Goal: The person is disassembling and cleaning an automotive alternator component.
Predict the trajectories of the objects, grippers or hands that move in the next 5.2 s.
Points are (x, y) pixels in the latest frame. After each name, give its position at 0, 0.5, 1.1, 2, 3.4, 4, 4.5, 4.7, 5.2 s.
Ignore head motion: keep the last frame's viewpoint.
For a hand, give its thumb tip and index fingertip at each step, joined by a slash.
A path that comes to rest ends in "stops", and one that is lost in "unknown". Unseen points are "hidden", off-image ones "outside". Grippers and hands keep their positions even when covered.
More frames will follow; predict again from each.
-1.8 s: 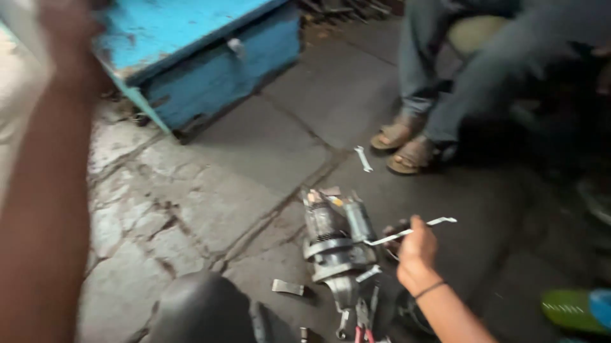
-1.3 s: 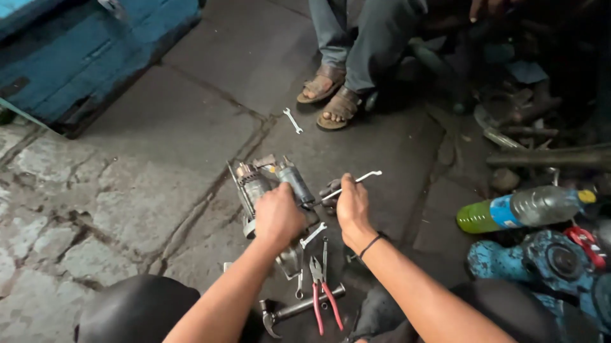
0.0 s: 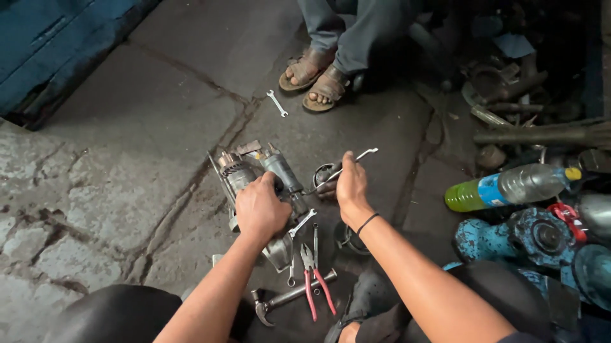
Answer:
long silver offset ring spanner: (342, 171) (335, 170) (340, 172) (371, 152) (308, 157) (310, 158) (294, 165) (306, 163) (270, 180)
left hand: (279, 200)/(272, 184) (281, 200)/(273, 184) (281, 201)/(273, 185) (301, 156)/(259, 156) (252, 160)/(242, 158) (267, 200)/(238, 179) (274, 208)/(233, 184) (266, 201)/(230, 188) (270, 201)/(227, 192)
right hand: (350, 151)/(334, 166) (339, 161)/(323, 174) (351, 152)/(337, 165) (376, 130)/(356, 157) (313, 139)/(298, 158) (316, 143)/(301, 160) (291, 152)/(281, 174) (312, 143)/(295, 163) (263, 169)/(263, 187)

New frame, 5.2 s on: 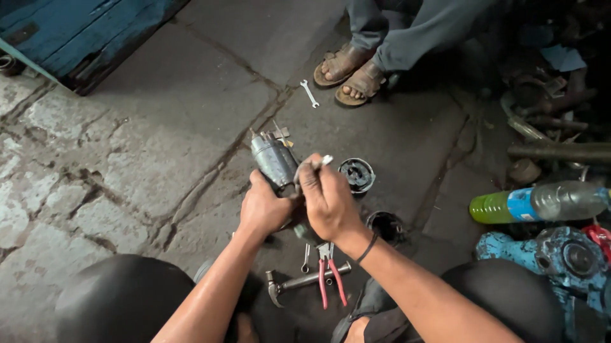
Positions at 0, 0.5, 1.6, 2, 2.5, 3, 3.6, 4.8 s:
long silver offset ring spanner: (311, 173) (341, 164) (327, 165) (333, 163) (326, 163) (334, 165) (300, 182) (297, 182)
left hand: (302, 194)/(261, 181) (303, 192)/(260, 183) (301, 193)/(260, 183) (307, 204)/(264, 169) (304, 211)/(265, 169) (308, 211)/(268, 170) (302, 206)/(266, 172) (298, 201)/(262, 169)
right hand: (308, 162)/(302, 180) (351, 145)/(336, 159) (335, 149)/(318, 171) (335, 143)/(320, 164) (328, 152)/(314, 171) (335, 148)/(321, 166) (309, 164)/(300, 178) (286, 177)/(293, 181)

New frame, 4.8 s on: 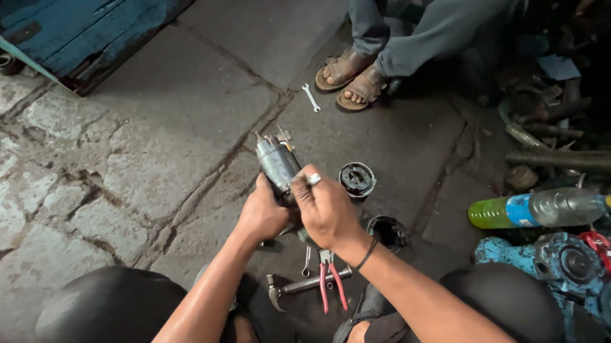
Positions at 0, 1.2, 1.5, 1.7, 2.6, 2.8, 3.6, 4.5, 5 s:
long silver offset ring spanner: (302, 187) (310, 182) (349, 164) (352, 168) (320, 180) (294, 205) (292, 192) (297, 184) (277, 198)
left hand: (300, 206)/(264, 172) (304, 203)/(267, 172) (310, 213)/(271, 176) (311, 213)/(271, 176) (280, 213)/(266, 176) (285, 205)/(279, 188) (286, 206)/(283, 198) stops
right hand: (290, 182)/(297, 186) (293, 178)/(295, 189) (351, 146)/(337, 163) (359, 150)/(345, 163) (317, 171)/(305, 191) (286, 195)/(286, 202) (279, 186)/(281, 191) (289, 177)/(291, 183) (276, 196)/(277, 191)

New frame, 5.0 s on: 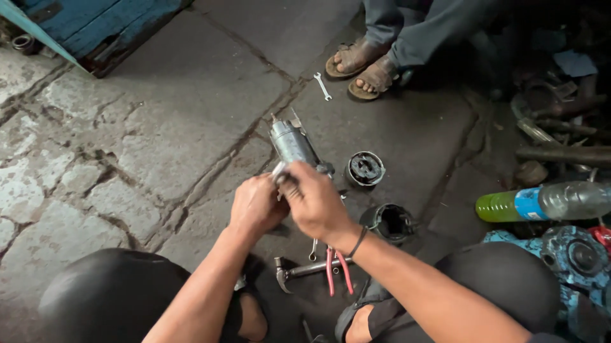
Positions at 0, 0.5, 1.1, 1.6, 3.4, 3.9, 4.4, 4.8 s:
long silver offset ring spanner: (282, 181) (342, 145) (321, 152) (317, 160) (343, 157) stops
left hand: (287, 195)/(284, 186) (297, 186)/(286, 175) (296, 192)/(287, 177) (297, 187)/(286, 177) (297, 187)/(297, 150) stops
right hand: (281, 179)/(282, 174) (346, 137)/(332, 145) (313, 149)/(308, 160) (332, 142)/(319, 161) unknown

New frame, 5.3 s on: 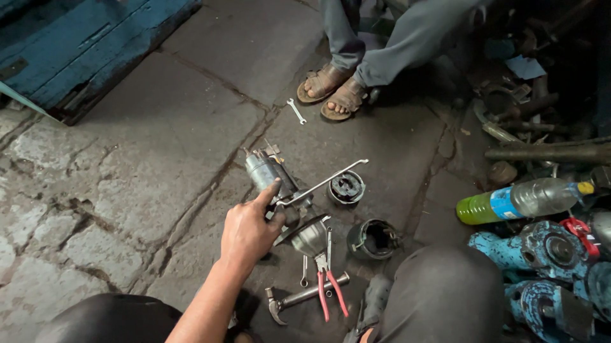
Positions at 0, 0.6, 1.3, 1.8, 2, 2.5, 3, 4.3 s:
long silver offset ring spanner: (323, 183) (323, 182) (321, 184) (281, 203) (309, 180) (326, 190) (336, 172) (317, 184)
left hand: (279, 217)/(276, 179) (280, 217)/(275, 178) (281, 217)/(277, 183) (276, 222)/(275, 184) (280, 226)/(276, 186) (283, 225)/(277, 184) (288, 224)/(276, 184) (294, 229)/(273, 177)
right hand: (548, 328)/(537, 329) (534, 287)/(524, 289) (381, 173)/(376, 174) (284, 200)/(283, 196) (293, 196)/(290, 202) (314, 190)/(307, 193) (321, 174)/(309, 187) (300, 188)/(299, 192)

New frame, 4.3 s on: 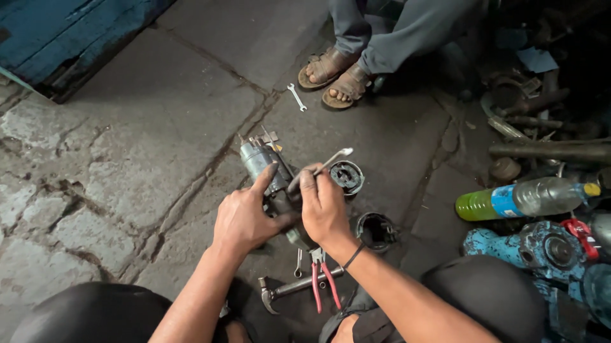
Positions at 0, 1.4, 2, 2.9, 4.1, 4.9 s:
long silver offset ring spanner: (318, 171) (336, 169) (339, 169) (338, 167) (329, 167) (324, 182)
left hand: (291, 216)/(272, 162) (290, 228)/(246, 135) (285, 229)/(251, 145) (285, 227)/(253, 142) (279, 208)/(261, 142) (276, 206)/(257, 141)
right hand: (300, 175)/(298, 179) (326, 166)/(314, 176) (330, 167)/(318, 174) (330, 162)/(318, 171) (321, 169)/(305, 178) (325, 171)/(305, 182)

